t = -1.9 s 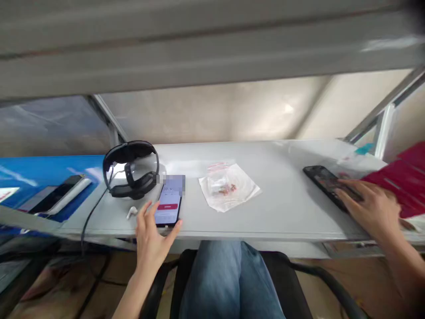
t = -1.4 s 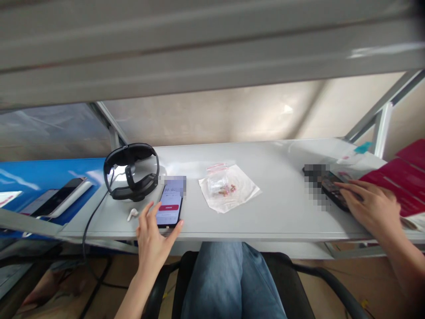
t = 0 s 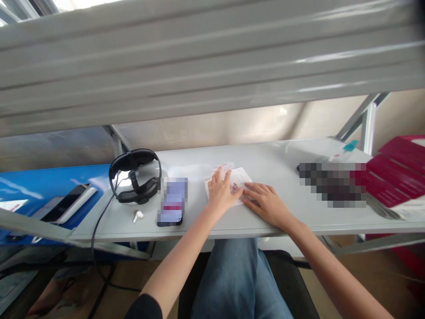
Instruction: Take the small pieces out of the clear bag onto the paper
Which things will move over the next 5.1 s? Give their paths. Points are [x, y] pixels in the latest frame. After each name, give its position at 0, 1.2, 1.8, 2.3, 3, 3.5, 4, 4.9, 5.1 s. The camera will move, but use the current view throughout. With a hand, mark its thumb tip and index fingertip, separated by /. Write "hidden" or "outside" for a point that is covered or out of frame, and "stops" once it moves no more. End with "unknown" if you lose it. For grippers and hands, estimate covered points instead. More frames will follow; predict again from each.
white paper sheet: [232, 187] [247, 186] [253, 188] stops
small clear zip bag: [222, 179] [222, 179] [225, 171] [214, 173] [217, 175] [220, 175] [222, 174] stops
clear bag of small pieces: [222, 177] [205, 171] [203, 172] [201, 178] [195, 195] stops
left hand: [240, 189]/[231, 171] [217, 179]/[209, 166] [209, 174]/[199, 163] [217, 174]/[210, 160] [220, 170]/[218, 171] [219, 172]/[222, 170] [220, 173]/[224, 172] [219, 175]/[221, 178] [223, 176]/[224, 176]
right hand: [247, 201]/[241, 192] [258, 188]/[260, 187] [225, 166]/[224, 165] [216, 165]/[215, 159] [218, 169]/[222, 167] [221, 172]/[222, 171] [224, 172]/[221, 168] [227, 172]/[223, 171] [224, 171]/[217, 175]

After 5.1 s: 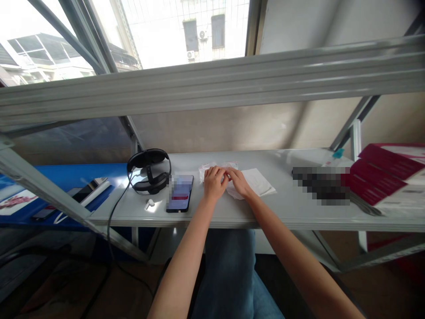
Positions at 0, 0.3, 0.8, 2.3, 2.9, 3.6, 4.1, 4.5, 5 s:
small clear zip bag: [226, 172] [224, 170] [226, 170] [217, 192] stops
clear bag of small pieces: [204, 172] [204, 172] [204, 172] [204, 172] [212, 171] [214, 168] [216, 170] [215, 165] [230, 167]
small reddish piece: hidden hidden [233, 177] [233, 177] [233, 177] [243, 185] stops
left hand: [225, 175]/[226, 175] [216, 168]/[218, 166] [221, 170]/[220, 162] [211, 193]/[207, 186] [221, 179]/[215, 174] [223, 175]/[216, 171] [222, 179]/[217, 174] [214, 169]/[213, 171] [235, 175]/[230, 172]
right hand: [226, 170]/[220, 175] [243, 158]/[231, 160] [245, 158]/[238, 164] [234, 178]/[238, 181] [236, 176]/[239, 179] [239, 171]/[241, 160] [235, 170]/[236, 161] [236, 173]/[235, 169] [242, 169]/[240, 167]

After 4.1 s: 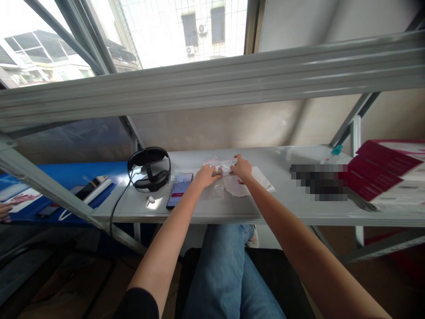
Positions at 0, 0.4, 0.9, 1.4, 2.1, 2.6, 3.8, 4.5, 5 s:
small clear zip bag: hidden hidden [238, 170] [237, 170] [243, 167] [243, 158] [232, 167] [227, 175] [228, 174]
clear bag of small pieces: [214, 167] [213, 163] [229, 164] stops
left hand: [221, 176]/[216, 171] [213, 166]/[212, 168] [234, 172]/[229, 170] [226, 178]/[224, 177] [231, 176]/[228, 177] [226, 178]/[223, 173] [223, 165]/[224, 167] [226, 168]/[227, 169] [229, 172]/[229, 170]
right hand: [234, 167]/[235, 158] [235, 170]/[234, 166] [241, 166]/[239, 164] [237, 168]/[235, 166] [246, 160]/[246, 162] [250, 157]/[250, 159] [241, 163]/[241, 162] [226, 172]/[223, 171] [229, 172]/[225, 174]

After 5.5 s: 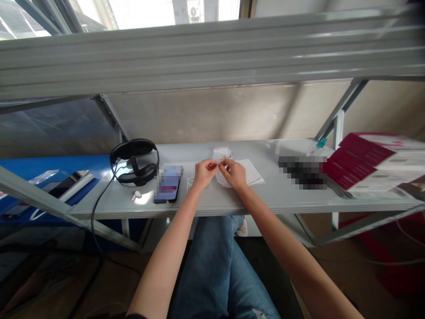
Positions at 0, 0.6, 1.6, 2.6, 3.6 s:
small clear zip bag: [218, 166] [221, 159] [217, 162] [220, 162] [203, 176]
left hand: [219, 166]/[220, 166] [214, 159]/[211, 154] [213, 157]/[209, 154] [216, 160]/[209, 153] [194, 176]/[195, 166]
right hand: [221, 165]/[220, 167] [231, 159]/[229, 160] [229, 155]/[220, 158] [230, 154]/[234, 166] [230, 165]/[235, 170]

